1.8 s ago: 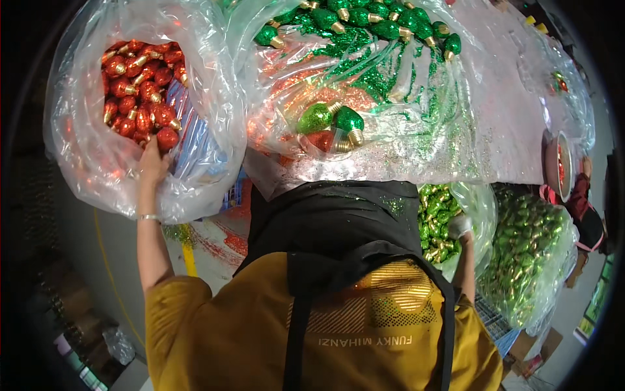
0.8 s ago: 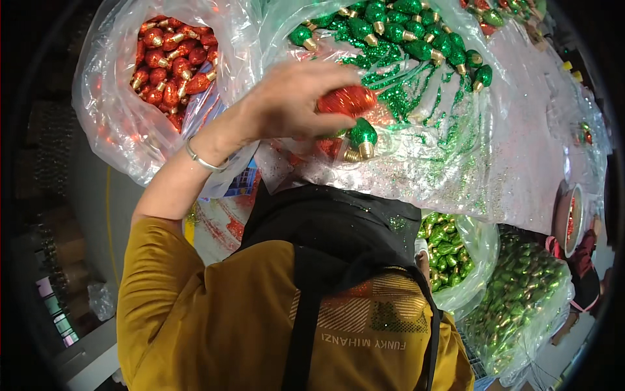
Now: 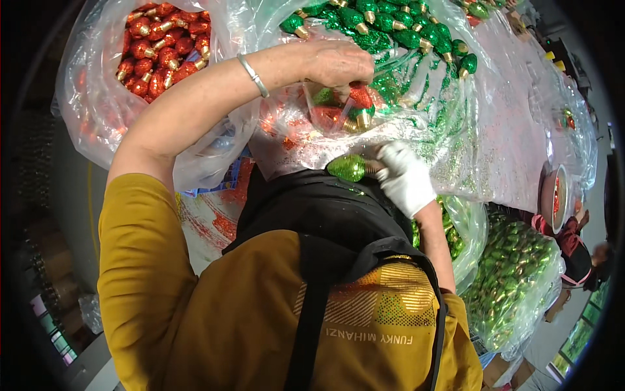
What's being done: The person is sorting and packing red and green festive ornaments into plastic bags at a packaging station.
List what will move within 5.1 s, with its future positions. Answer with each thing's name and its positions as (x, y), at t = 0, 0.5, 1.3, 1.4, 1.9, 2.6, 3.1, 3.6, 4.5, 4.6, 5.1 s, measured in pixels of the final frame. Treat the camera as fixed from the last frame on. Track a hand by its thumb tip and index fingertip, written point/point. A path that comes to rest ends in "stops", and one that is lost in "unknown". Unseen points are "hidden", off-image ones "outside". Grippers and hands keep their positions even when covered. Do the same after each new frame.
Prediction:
clear plastic tub: (340, 109) (340, 109) (335, 107) (334, 108) (337, 110) (352, 114) (355, 116) (362, 118) (350, 128) (347, 125) (364, 114)
red glitter bulb ornament: (360, 97) (347, 103) (346, 94) (345, 93) (351, 95) (359, 93) (360, 93) (367, 100) (363, 97) stops
lime glitter bulb ornament: (349, 168) (370, 178) (366, 95) (362, 99) (377, 85) (376, 116) (373, 111) (380, 124) stops
dark green glitter bulb ornament: hidden hidden hidden hidden hidden hidden hidden (426, 33) (343, 107) (335, 109) hidden
left hand: (343, 90)/(354, 79) (341, 89)/(372, 65) (343, 78)/(350, 69) (344, 78)/(346, 70) (353, 79)/(355, 71) (348, 87)/(350, 74) (348, 86)/(345, 80) (350, 100)/(346, 85) (331, 76)/(341, 59) (338, 80)/(341, 70) (361, 158)/(353, 138)
right hand: (379, 163)/(379, 152) (382, 190)/(383, 169) (374, 91)/(382, 94) (370, 88)/(383, 91) (373, 89)/(392, 72) (394, 95)/(378, 93) (384, 106)/(375, 103) (412, 39)/(412, 29) (348, 119)/(356, 103) (340, 115)/(353, 102) (396, 104)/(394, 106)

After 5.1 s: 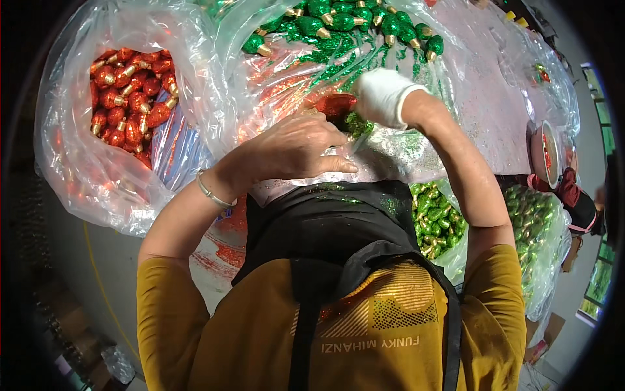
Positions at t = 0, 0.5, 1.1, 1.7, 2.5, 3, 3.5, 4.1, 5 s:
clear plastic tub: (342, 122) (338, 126) (340, 128) (341, 124) (347, 124) (348, 125) (338, 119) (322, 129) (322, 129)
red glitter bulb ornament: (335, 105) (331, 111) (334, 109) (334, 109) (352, 105) (341, 107) (331, 109) stops
left hand: (348, 168)/(337, 150) (333, 157)/(338, 142) (328, 155)/(342, 148) (339, 161)/(358, 143) (338, 142)/(340, 132) (356, 147)/(369, 114) (323, 142)/(350, 117) (252, 131)/(249, 91) (178, 163)/(170, 151)
right hand: (371, 105)/(369, 107) (369, 112)/(364, 112) (383, 92)/(373, 88) (392, 104)/(392, 105) (376, 118)/(371, 115) (428, 179)/(424, 181) (400, 281)/(398, 277) (412, 193)/(415, 201) (318, 21)/(326, 16)

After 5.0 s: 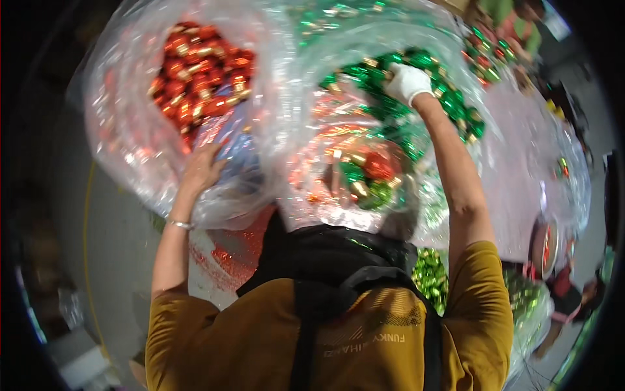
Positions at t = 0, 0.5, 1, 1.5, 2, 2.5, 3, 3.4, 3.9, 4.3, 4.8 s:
clear plastic tub: (369, 178) (369, 178) (369, 178) (369, 178) (369, 178) (376, 197) (374, 189) (378, 187) (381, 187) (381, 188) (377, 179)
lime glitter bulb ornament: hidden hidden (434, 177) (430, 194) (409, 160) (420, 151) (435, 176) hidden hidden hidden hidden
dark green glitter bulb ornament: (391, 78) (394, 132) (434, 138) (435, 153) (380, 156) (389, 138) (409, 175) (391, 169) (403, 190) (401, 197) (398, 177)
red glitter bulb ornament: hidden (224, 98) (295, 104) (377, 180) (378, 199) (395, 210) (390, 205) (392, 207) (393, 209) (391, 208) (387, 206)
left hand: (222, 159)/(219, 145) (226, 110)/(229, 94) (292, 114)/(294, 82) (376, 188)/(385, 165) (370, 216)/(381, 195) (375, 223)/(394, 203) (379, 229)/(397, 208) (374, 222)/(395, 207) (369, 221)/(389, 207) stops
right hand: (392, 81)/(399, 78) (405, 131)/(411, 127) (438, 149)/(439, 134) (449, 172)/(441, 143) (390, 178)/(390, 144) (391, 168)/(399, 134) (414, 190)/(432, 182) (405, 183)/(409, 168) (423, 180)/(412, 165) (414, 194)/(405, 181) (407, 184)/(413, 176)

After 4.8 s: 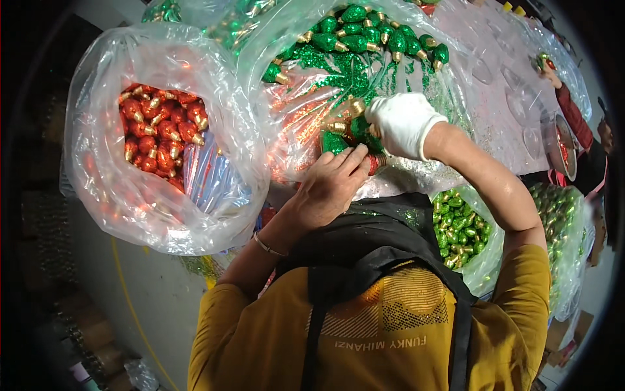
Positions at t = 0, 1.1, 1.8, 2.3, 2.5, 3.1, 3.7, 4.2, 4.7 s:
clear plastic tub: (352, 142) (347, 154) (359, 154) (360, 154) (360, 151) (356, 152) (361, 152) (364, 147) (351, 153)
lime glitter bulb ornament: hidden (345, 137) (355, 140) (352, 141) (350, 130) (350, 122) (355, 123) (353, 123) (369, 121)
dark green glitter bulb ornament: (364, 131) hidden (384, 129) (384, 129) (384, 129) (384, 129) (381, 148) (380, 148) (402, 135)
red glitter bulb ornament: (373, 163) (360, 159) stops
left hand: (360, 183)/(368, 164) (344, 182)/(341, 163) (349, 162)/(344, 126) (351, 157)/(349, 123) (352, 142)/(341, 115) (356, 132)/(341, 110) (348, 130)/(350, 111) (344, 151)/(344, 135) (349, 163)/(352, 146)
right hand: (376, 133)/(379, 123) (347, 138)/(335, 116) (360, 115)/(360, 110) (378, 111)/(384, 108) (374, 111)/(376, 102) (370, 125)/(385, 117) (372, 113)/(384, 114) (371, 117)/(376, 110) (351, 139)/(347, 128)

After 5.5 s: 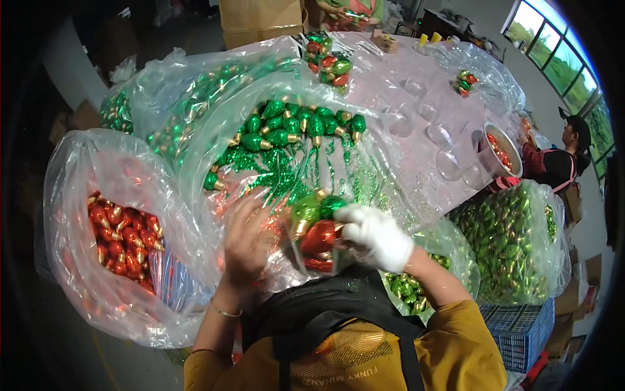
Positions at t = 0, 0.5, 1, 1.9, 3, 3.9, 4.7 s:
clear plastic tub: (318, 235) (370, 69) (349, 72) (349, 72) (349, 72) hidden hidden
lime glitter bulb ornament: (306, 212) (370, 52) hidden hidden hidden hidden hidden
red glitter bulb ornament: (320, 238) (364, 63) hidden hidden hidden hidden hidden
clear plastic tub: (396, 122) (394, 118) (394, 116) (314, 245) (305, 251) (282, 241) (282, 241)
red glitter bulb ornament: hidden hidden hidden hidden hidden (158, 260) (193, 250)
left hand: (271, 228)/(270, 211) (249, 246)/(251, 246) (254, 233)/(254, 229) (97, 200)/(89, 197) (140, 202)/(128, 186) (164, 253)/(153, 239) (201, 242)/(190, 231)
right hand: (349, 241)/(349, 229) (372, 68)/(376, 65) (388, 98)/(400, 97) (320, 247)/(319, 231) (310, 247)/(313, 240) (376, 260)/(380, 255) (396, 289)/(399, 289)

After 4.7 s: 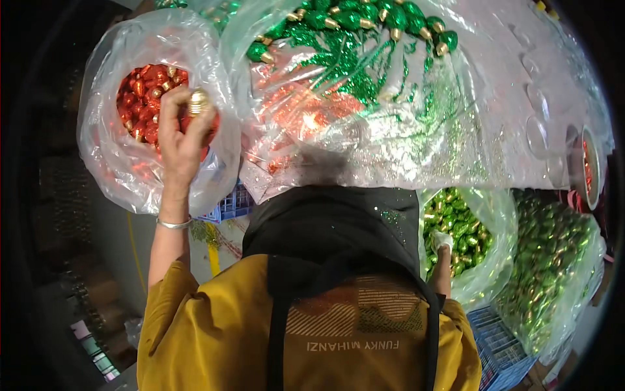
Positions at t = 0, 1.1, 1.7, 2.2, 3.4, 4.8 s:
clear plastic tub: (317, 132) (312, 136) (325, 138) (328, 143) (324, 140) (325, 136)
red glitter bulb ornament: (198, 119) (305, 126) (293, 121) (295, 123) (292, 151) (292, 151)
lime glitter bulb ornament: hidden (443, 36) (437, 25) (451, 22) (289, 139) (296, 130)
dark green glitter bulb ornament: hidden hidden (454, 29) hidden (285, 131) hidden
left hand: (206, 110)/(197, 97) (307, 163)/(305, 138) (285, 159)/(284, 137) (288, 167)/(291, 149) (275, 165)/(282, 154) (279, 157)/(290, 145)
right hand: (430, 238)/(433, 238) (442, 45)/(455, 39) (439, 38)/(447, 40) (443, 36)/(447, 38) (310, 120)/(308, 110) (336, 133)/(334, 126)

